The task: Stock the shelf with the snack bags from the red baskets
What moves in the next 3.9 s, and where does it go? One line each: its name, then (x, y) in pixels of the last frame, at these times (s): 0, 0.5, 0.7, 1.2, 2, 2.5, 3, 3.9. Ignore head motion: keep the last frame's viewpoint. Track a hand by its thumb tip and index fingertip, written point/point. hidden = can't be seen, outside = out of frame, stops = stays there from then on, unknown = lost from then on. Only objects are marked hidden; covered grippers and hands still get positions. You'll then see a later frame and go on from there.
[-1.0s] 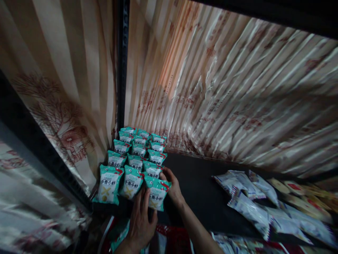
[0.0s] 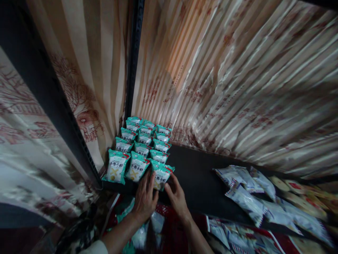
teal and white snack bag: (161, 175) (158, 175) (155, 175) (156, 174) (156, 173) (151, 176) stops
left hand: (154, 189)/(154, 173) (144, 195)/(149, 184) (139, 190)/(142, 178) (143, 190)/(148, 180) (144, 186)/(148, 181) (129, 178)/(129, 166) (119, 177)/(122, 165) (132, 180)/(138, 174)
right hand: (166, 182)/(167, 172) (159, 182)/(163, 174) (157, 182)/(161, 173) (156, 182)/(160, 173) (159, 186)/(164, 175) (134, 145)/(131, 144) (124, 141)/(124, 142) (129, 135)/(130, 133)

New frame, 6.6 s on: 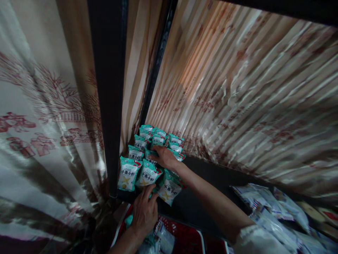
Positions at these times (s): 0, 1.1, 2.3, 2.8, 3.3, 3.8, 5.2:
left hand: (151, 200)/(159, 196) (151, 200)/(159, 196) (151, 199)/(159, 196) (150, 198)/(158, 196) (155, 203)/(163, 200) (158, 205)/(166, 200) (159, 203)/(166, 201)
right hand: (151, 156)/(151, 150) (156, 145)/(156, 140) (170, 139)/(168, 135) (176, 200)/(181, 189) (180, 195)/(179, 185) (188, 184)/(174, 179) (176, 170)/(179, 163)

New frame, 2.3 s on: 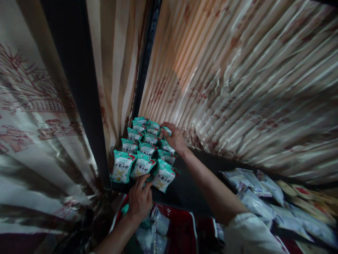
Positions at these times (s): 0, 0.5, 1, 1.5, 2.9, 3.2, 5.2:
left hand: (146, 188)/(153, 185) (145, 187)/(152, 185) (149, 191)/(157, 188) (153, 193)/(160, 188) (153, 191)/(160, 189) (154, 189)/(161, 189) (158, 193)/(164, 193)
right hand: (163, 130)/(162, 126) (169, 187)/(175, 177) (173, 182)/(173, 174) (180, 172)/(167, 169) (170, 160)/(173, 153) (170, 160)/(171, 158) unknown

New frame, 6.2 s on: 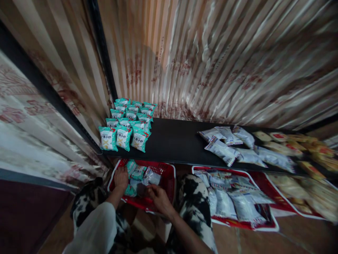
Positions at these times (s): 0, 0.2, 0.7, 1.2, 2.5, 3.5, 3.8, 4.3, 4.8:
teal and white snack bag: (130, 168) (132, 166) (140, 187) (159, 180) (165, 121) (161, 118) stops
left hand: (124, 171)/(127, 167) (127, 171)/(129, 165) (141, 184)/(141, 187) (150, 174)/(150, 172) (164, 130)/(163, 124) (162, 128)/(162, 123) (160, 156)/(164, 151) (125, 185)/(129, 178) (126, 182)/(132, 179)
right hand: (149, 188)/(146, 189) (155, 189)/(152, 189) (152, 198)/(150, 181) (163, 183)/(162, 177) (167, 120)/(170, 121) (165, 117)/(166, 116) (168, 135)/(168, 134) (133, 195)/(129, 184) (134, 190)/(135, 185)

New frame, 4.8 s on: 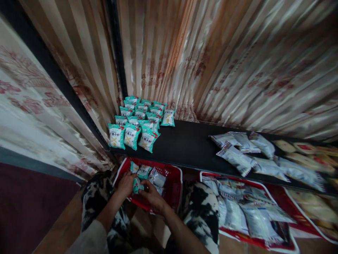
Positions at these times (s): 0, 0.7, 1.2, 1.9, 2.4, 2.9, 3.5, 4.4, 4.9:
teal and white snack bag: (138, 186) (169, 187) (175, 180) (182, 155) (175, 126) (170, 121) stops
left hand: (132, 181)/(137, 179) (162, 180)/(156, 163) (174, 171)/(167, 161) (179, 151)/(178, 140) (175, 136)/(173, 131) (172, 130)/(171, 126) (173, 134)/(173, 130) unknown
right hand: (140, 191)/(141, 186) (177, 189)/(171, 188) (179, 187)/(174, 187) (184, 159)/(181, 152) (177, 130)/(178, 128) (173, 125)/(174, 122) (175, 127)/(177, 126) (143, 179)/(143, 177) (143, 180)/(145, 180)

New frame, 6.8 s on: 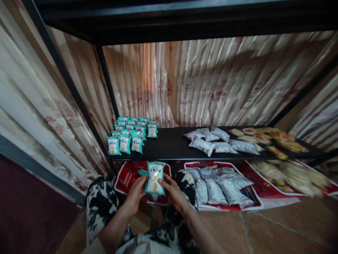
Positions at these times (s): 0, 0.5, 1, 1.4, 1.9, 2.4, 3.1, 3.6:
teal and white snack bag: (155, 178) (154, 167) (157, 149) (155, 140) (154, 137) stops
left hand: (145, 179)/(147, 177) (151, 163)/(148, 163) (155, 149)/(152, 148) (153, 143)/(150, 140) (152, 141)/(150, 136) (153, 140)/(150, 136) unknown
right hand: (159, 180)/(158, 174) (156, 167)/(155, 164) (158, 150)/(158, 148) (156, 141)/(157, 139) (155, 138)/(156, 136) (154, 137)/(157, 135) (145, 173)/(144, 169) (143, 167)/(145, 169)

